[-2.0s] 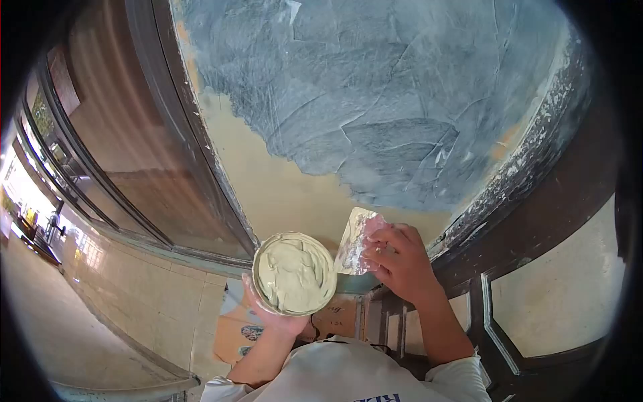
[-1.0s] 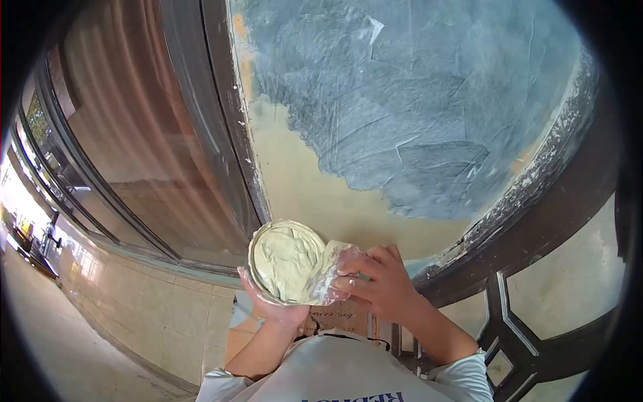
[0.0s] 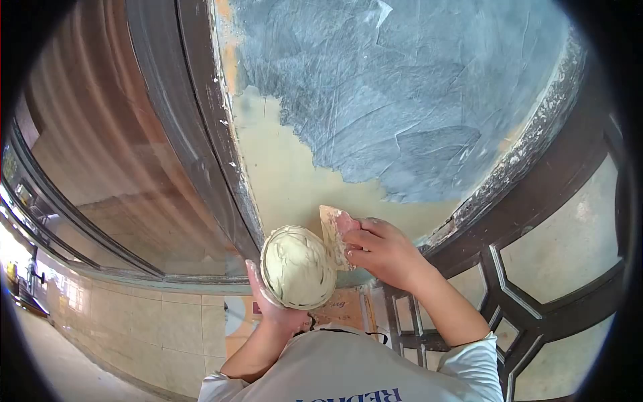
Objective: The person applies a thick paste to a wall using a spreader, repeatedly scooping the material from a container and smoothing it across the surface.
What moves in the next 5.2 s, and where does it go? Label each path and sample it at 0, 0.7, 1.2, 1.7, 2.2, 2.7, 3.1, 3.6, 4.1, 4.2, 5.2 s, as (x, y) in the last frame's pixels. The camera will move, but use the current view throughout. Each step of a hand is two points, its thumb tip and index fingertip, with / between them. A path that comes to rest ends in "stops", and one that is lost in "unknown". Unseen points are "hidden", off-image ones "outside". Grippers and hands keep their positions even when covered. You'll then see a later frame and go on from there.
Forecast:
round container of cream paste: (297, 268) (278, 262) (278, 261) (284, 265) (289, 268) (306, 273) (314, 273) (327, 275) (324, 277) (326, 277) hidden
paste-covered pink spreader: (339, 237) (328, 254) (313, 270) (314, 258) (336, 253) (366, 249) (390, 242) (394, 249) (386, 218) (388, 216) (394, 215)
left hand: (250, 261)/(287, 237) (229, 260)/(263, 233) (232, 266)/(266, 236) (232, 273)/(260, 245) (242, 280)/(261, 246) (281, 290)/(281, 252) (258, 265)/(298, 243) (277, 267)/(310, 245) (273, 274)/(306, 249) (276, 273)/(309, 250) unknown
right hand: (359, 259)/(359, 256) (345, 275)/(338, 266) (316, 288)/(313, 270) (325, 279)/(318, 264) (343, 261)/(352, 243) (376, 262)/(383, 247) (399, 251)/(410, 240) (402, 249)/(399, 255) (392, 223)/(400, 221) (394, 221)/(402, 218) (398, 219)/(408, 218)

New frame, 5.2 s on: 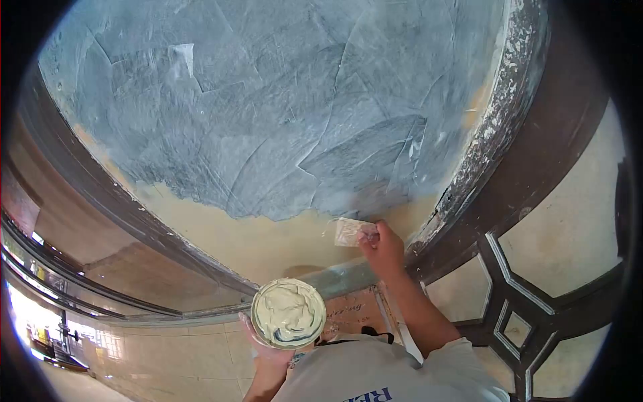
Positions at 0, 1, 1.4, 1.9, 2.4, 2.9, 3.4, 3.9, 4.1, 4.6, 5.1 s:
round container of cream paste: hidden (289, 311) (294, 309) (294, 309) (292, 316) (287, 319) (269, 324) (253, 328) (254, 329) (284, 325) (318, 322)
paste-covered pink spreader: (355, 233) (380, 242) (350, 235) (372, 250) (354, 241) (349, 249) (335, 265) (341, 253) (341, 270) (361, 263) (386, 256)
right hand: (360, 236)/(372, 232) (385, 244)/(393, 237) (358, 240)/(368, 233) (380, 250)/(384, 251) (363, 243)/(361, 247) (355, 250)/(356, 254) (339, 267)/(341, 269) (348, 250)/(351, 258) (348, 269)/(346, 276) (367, 261)/(367, 266) (389, 256)/(389, 260)

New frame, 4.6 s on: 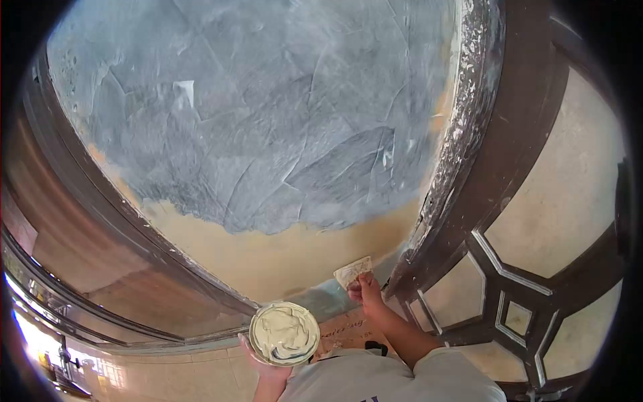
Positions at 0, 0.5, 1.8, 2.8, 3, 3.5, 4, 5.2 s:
round container of cream paste: (283, 335) (315, 329) (340, 320) (282, 339) (270, 345) (243, 350) (227, 351) (234, 349)
paste-covered pink spreader: (354, 273) (378, 265) (383, 265) (322, 269) (324, 288) (285, 284) (262, 279) (300, 314)
left hand: (242, 337)/(263, 314) (278, 340)/(290, 315) (347, 333)/(311, 322) (284, 348)/(259, 330) (272, 355)/(240, 333) (249, 361)/(214, 345) (209, 355)/(213, 333) (201, 349)/(220, 332)
right hand: (360, 271)/(360, 276) (381, 265)/(381, 269) (386, 267)/(389, 271) (326, 275)/(328, 274) (327, 293)/(329, 293) (288, 291)/(289, 291) (266, 285)/(270, 284) (307, 314)/(311, 311)

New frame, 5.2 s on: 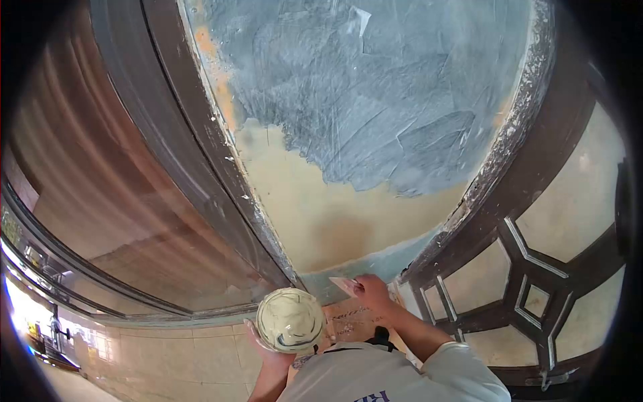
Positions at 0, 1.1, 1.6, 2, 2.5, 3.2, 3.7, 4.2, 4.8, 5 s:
round container of cream paste: (289, 321) (333, 302) (371, 290) (354, 288) (356, 288) (365, 287) (371, 287) (364, 292) (336, 296) (331, 296)
paste-covered pink spreader: (347, 285) (391, 261) (396, 222) (414, 229) (405, 238) (395, 250) (420, 232) (431, 221) (427, 170) (408, 194)
left hand: (249, 322)/(272, 302) (276, 310)/(306, 276) (311, 295)/(344, 262) (298, 304)/(324, 264) (302, 335)/(313, 275) unknown
right hand: (355, 285)/(358, 283) (398, 247)/(385, 235) (413, 213)/(404, 208) (436, 229)/(430, 218) (421, 268)/(411, 254) (410, 275)/(399, 263) (442, 236)/(440, 225) (440, 217)/(437, 209) (432, 179)/(440, 174) (424, 194)/(430, 185)

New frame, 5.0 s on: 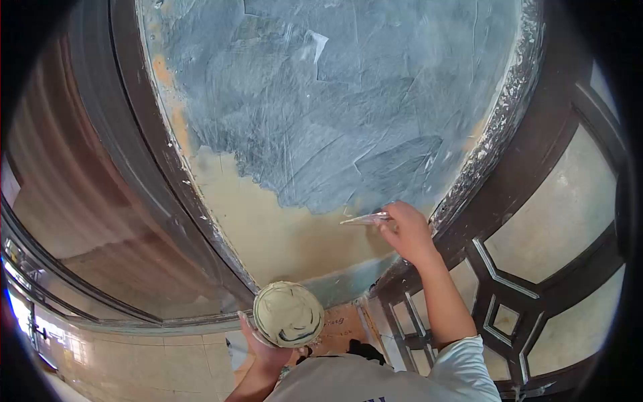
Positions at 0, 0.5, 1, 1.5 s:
round container of cream paste: (287, 315) (312, 307) (328, 305) hidden
paste-covered pink spreader: (366, 219) (383, 223) (374, 224) (365, 217)
left hand: (240, 313)/(274, 291) (264, 312)/(291, 285) (281, 312)/(308, 284) unknown

